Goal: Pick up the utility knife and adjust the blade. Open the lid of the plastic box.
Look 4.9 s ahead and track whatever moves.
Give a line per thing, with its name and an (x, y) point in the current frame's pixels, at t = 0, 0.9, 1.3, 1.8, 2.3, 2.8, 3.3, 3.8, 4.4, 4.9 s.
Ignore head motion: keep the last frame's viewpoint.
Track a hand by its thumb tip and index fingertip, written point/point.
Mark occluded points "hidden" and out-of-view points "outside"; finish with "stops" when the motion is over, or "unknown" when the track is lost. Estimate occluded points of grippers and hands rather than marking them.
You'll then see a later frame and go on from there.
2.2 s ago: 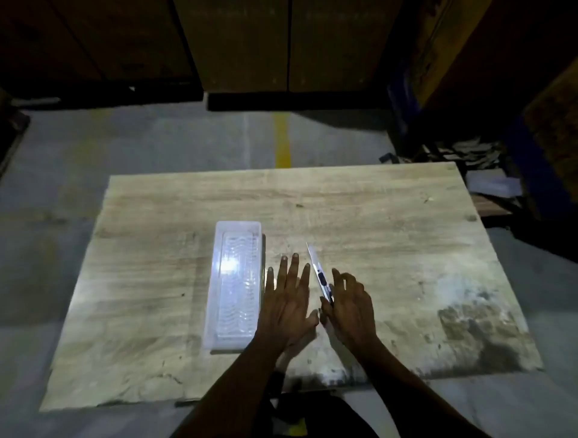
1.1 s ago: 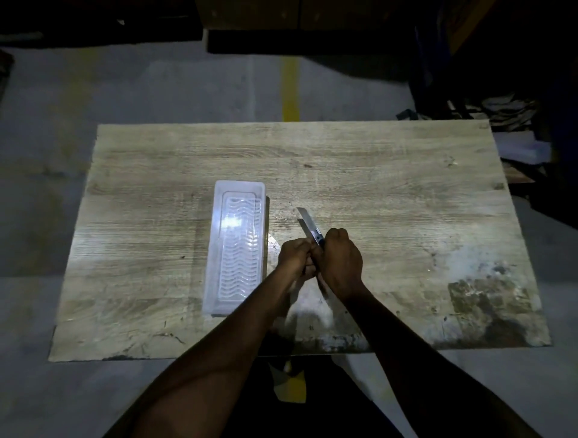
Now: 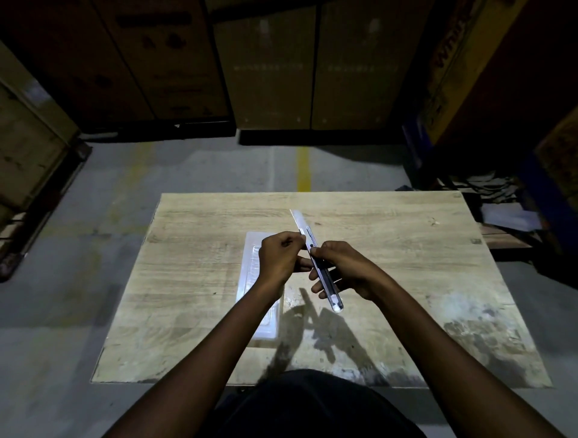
silver utility knife: (319, 266) (320, 255) (324, 245) (322, 255) (318, 269) (339, 285) (342, 294) stops
left hand: (302, 240)/(308, 244) (299, 232)/(307, 232) (306, 234)/(316, 222) (306, 240)/(312, 233) (304, 253)/(308, 245) (284, 282)/(279, 261) (268, 300)/(263, 277) (259, 297)/(256, 277) (227, 291)/(234, 287) (231, 302)/(237, 311)
right hand: (310, 249)/(317, 264) (326, 266)/(323, 264) (343, 259)/(335, 246) (327, 267)/(324, 263) (323, 282)/(320, 280) (345, 296)/(343, 290) (349, 305)/(350, 303) (346, 297)/(351, 296) (244, 302)/(255, 290) (222, 339)/(246, 296)

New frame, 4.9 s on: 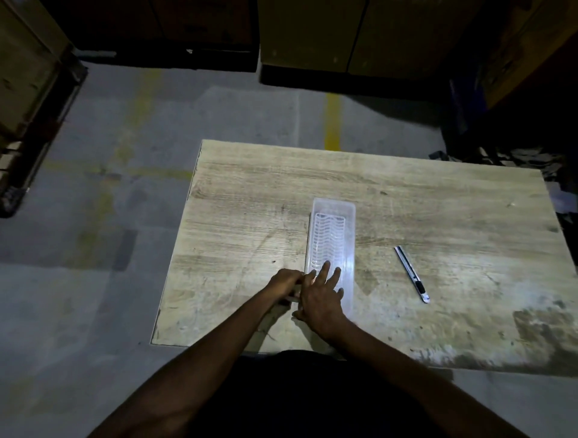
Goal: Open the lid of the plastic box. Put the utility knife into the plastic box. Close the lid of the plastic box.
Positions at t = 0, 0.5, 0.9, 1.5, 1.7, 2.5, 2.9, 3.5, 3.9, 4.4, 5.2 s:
silver utility knife: (412, 274) (412, 274) (412, 274) (412, 274) (411, 268) (402, 255) (397, 268) (334, 268) (327, 274) (328, 274) (340, 274)
clear plastic box lid: (331, 256) (332, 255) (340, 249) (368, 274) stops
left hand: (304, 276)/(308, 285) (305, 283)/(308, 289) (306, 287)/(307, 288) (306, 284)/(301, 277) (306, 285)/(301, 281) (303, 287)/(300, 282) (306, 278)/(304, 271) (310, 275)/(312, 271) (305, 274)/(307, 270) (304, 274)/(306, 271) (305, 288)/(306, 285)
right hand: (292, 313)/(314, 270) (303, 308)/(317, 273) (352, 298)/(360, 272) (386, 300)/(395, 301) (393, 280)/(399, 285) (401, 260)/(405, 260) (390, 249)/(392, 255) (331, 238)/(338, 250) (327, 254)/(336, 256) (327, 262)/(335, 259) (392, 307)/(393, 311)

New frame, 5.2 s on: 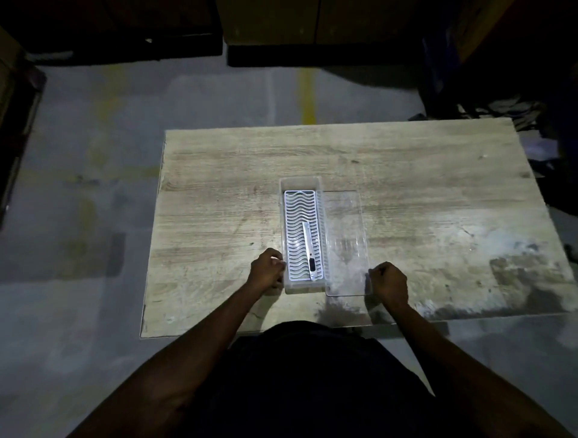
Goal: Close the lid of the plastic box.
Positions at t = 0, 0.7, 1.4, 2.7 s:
clear plastic box lid: (346, 242) (337, 215) (305, 219) (302, 226)
left hand: (283, 265)/(283, 262) (281, 262)/(283, 260) (281, 262)/(283, 258) (281, 285)/(284, 265)
right hand: (370, 271)/(372, 275) (356, 254)/(359, 252) (300, 278)/(296, 256) (332, 271)/(332, 255)

